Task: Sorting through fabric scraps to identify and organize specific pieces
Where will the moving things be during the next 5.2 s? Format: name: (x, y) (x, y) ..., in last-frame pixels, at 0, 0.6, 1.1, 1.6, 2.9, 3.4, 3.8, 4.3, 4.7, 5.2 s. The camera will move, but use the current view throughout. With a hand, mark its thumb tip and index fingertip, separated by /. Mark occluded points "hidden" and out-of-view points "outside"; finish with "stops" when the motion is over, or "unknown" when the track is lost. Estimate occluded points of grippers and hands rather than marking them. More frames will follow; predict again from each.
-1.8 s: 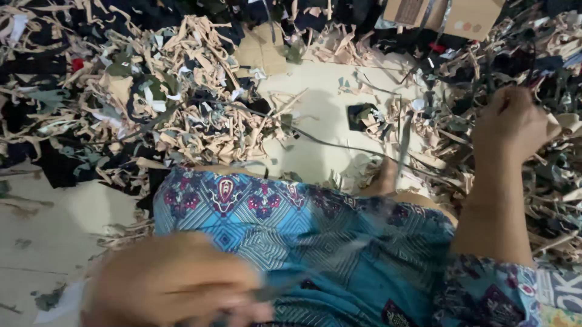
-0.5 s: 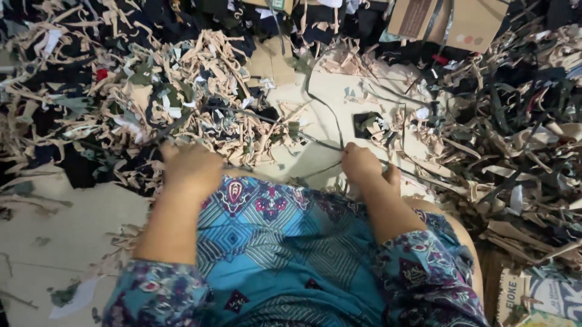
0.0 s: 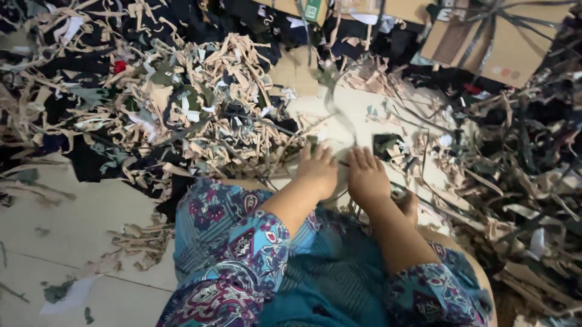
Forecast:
thin dark fabric tie: (353, 141) (338, 180) (338, 180) (338, 180) (338, 180) (338, 180) (338, 180) (338, 180) (338, 180) (329, 189)
plain brown cardboard piece: (296, 73) (292, 62) (280, 35) (372, 108) (369, 126) (347, 152) (353, 148) (347, 143) (343, 144) (347, 138)
left hand: (331, 176)/(335, 160) (291, 80)/(291, 72) (233, 61)/(207, 71) (274, 91)/(272, 83) (314, 168)/(322, 159) (316, 170)/(316, 158) (331, 184)/(334, 149) (329, 173)/(330, 155) (319, 157)/(330, 143) (324, 163)/(331, 140)
right hand: (352, 174)/(352, 153) (311, 79)/(317, 84) (331, 30)/(331, 36) (405, 156)/(409, 150) (400, 174)/(397, 168) (370, 190)/(379, 186) (398, 176)/(403, 179) (358, 137)/(351, 122) (341, 107)/(342, 106) (339, 195)/(333, 185)

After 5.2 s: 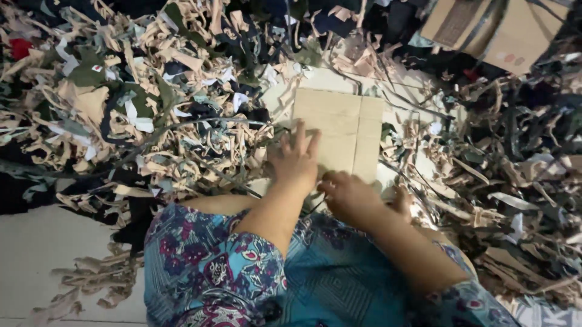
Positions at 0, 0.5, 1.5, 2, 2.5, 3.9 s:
plain brown cardboard piece: (336, 136) (344, 147) (344, 143) (348, 141) (330, 153) (330, 153)
bunch of mixed fabric scraps: (109, 104) (109, 104) (109, 104) (109, 104) (113, 102) (116, 83)
left hand: (311, 166)/(317, 137) (312, 182)/(328, 147) (317, 176)/(332, 158) (330, 175)/(325, 158) (76, 104)/outside (107, 126)/(83, 99)
right hand: (329, 199)/(321, 188) (358, 185)/(360, 162) (346, 187)/(348, 158) (351, 186)/(350, 154) (354, 187)/(350, 156) (118, 156)/(116, 98)

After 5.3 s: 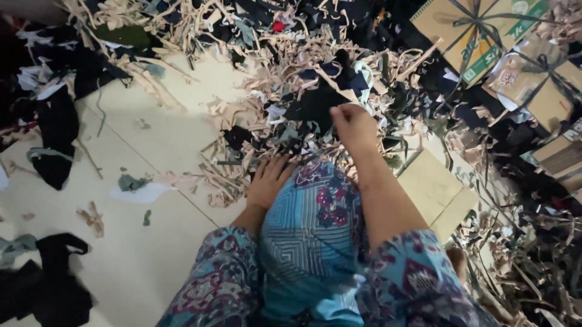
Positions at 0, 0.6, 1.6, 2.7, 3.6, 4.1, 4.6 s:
wide black fabric strip: (316, 104) (392, 83) (552, 240) (570, 187) (481, 169) (509, 159) (559, 183)
small navy fabric scrap: hidden hidden hidden (555, 244) (497, 215) (484, 199) (510, 200)
left hand: (293, 180)/(297, 163) (285, 185)/(287, 164) (504, 286)/(480, 286) outside (498, 160)/(505, 158) (508, 154)/(519, 160) (566, 199)/(554, 208)
right hand: (330, 109)/(336, 107) (424, 91)/(415, 79) outside (546, 244)/(545, 233) (498, 223)/(513, 213) (486, 211)/(495, 202) (519, 201)/(524, 191)

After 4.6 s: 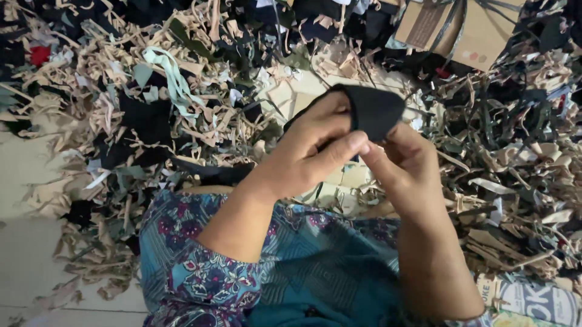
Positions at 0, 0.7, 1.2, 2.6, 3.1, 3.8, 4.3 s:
wide black fabric strip: (368, 109) (351, 109) (380, 128) (352, 100) (341, 158) (356, 122) (348, 117)
left hand: (365, 141)/(368, 150) (297, 99)/(311, 106) (350, 142)/(361, 125) (319, 114)/(350, 136) (329, 149)/(336, 158) (321, 118)/(311, 108) (299, 102)/(297, 94)
right hand: (352, 143)/(354, 127) (405, 161)/(383, 147) (394, 163)/(378, 146) (435, 88)/(422, 87) (409, 130)/(355, 153) (405, 121)/(406, 114) (395, 127)/(400, 121)

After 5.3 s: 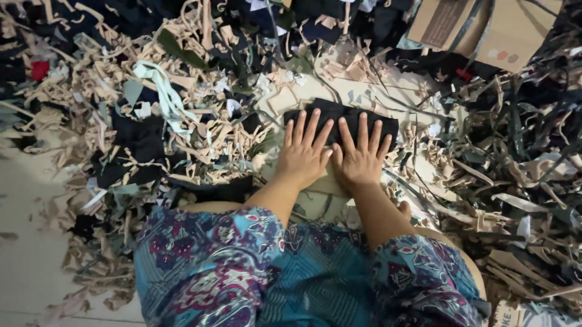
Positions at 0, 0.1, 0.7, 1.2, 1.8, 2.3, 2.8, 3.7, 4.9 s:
tapered black fabric strip: (141, 141) (141, 141) (141, 141) (136, 137) (107, 104) (327, 149) (364, 167) (341, 171) (333, 178)
left hand: (330, 151)/(332, 120) (330, 151)/(331, 120) (243, 115)/(243, 112) (84, 140)/(96, 130) (59, 157)/(52, 121) (286, 155)/(291, 152) (333, 161)/(323, 147) (307, 177)/(304, 164) (291, 160)/(298, 144)
right hand: (335, 146)/(341, 119) (334, 148)/(341, 121) (292, 151)/(283, 121) (156, 148)/(145, 130) (125, 83)/(115, 93) (368, 112)/(365, 106) (406, 149)/(403, 153) (388, 166)/(377, 168) (368, 187)/(372, 186)

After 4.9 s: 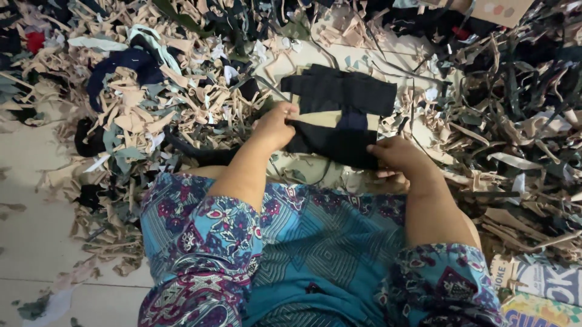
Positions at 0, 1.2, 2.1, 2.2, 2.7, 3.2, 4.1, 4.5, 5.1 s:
bunch of mixed fabric scraps: (127, 95) (127, 95) (81, 56) (83, 62) (115, 78) stops
white fabric scrap: hidden hidden (131, 170) (131, 170) (163, 155) (187, 143) (292, 87) (336, 114) (342, 112)
left hand: (290, 128)/(296, 112) (318, 109)/(302, 88) (0, 129)/(31, 131) (1, 118)/(22, 121) (48, 130)/(20, 150) (132, 121)/(167, 130) (137, 128)/(103, 104) (295, 120)/(295, 120) (321, 117)/(329, 110)
right hand: (366, 152)/(371, 152) (327, 121)/(335, 88) (107, 62)/(97, 19) (115, 89)/(123, 54) (197, 118)/(194, 116) (187, 155)/(189, 136) (333, 56)/(319, 34) (364, 105)/(362, 84) (350, 110)/(356, 103)

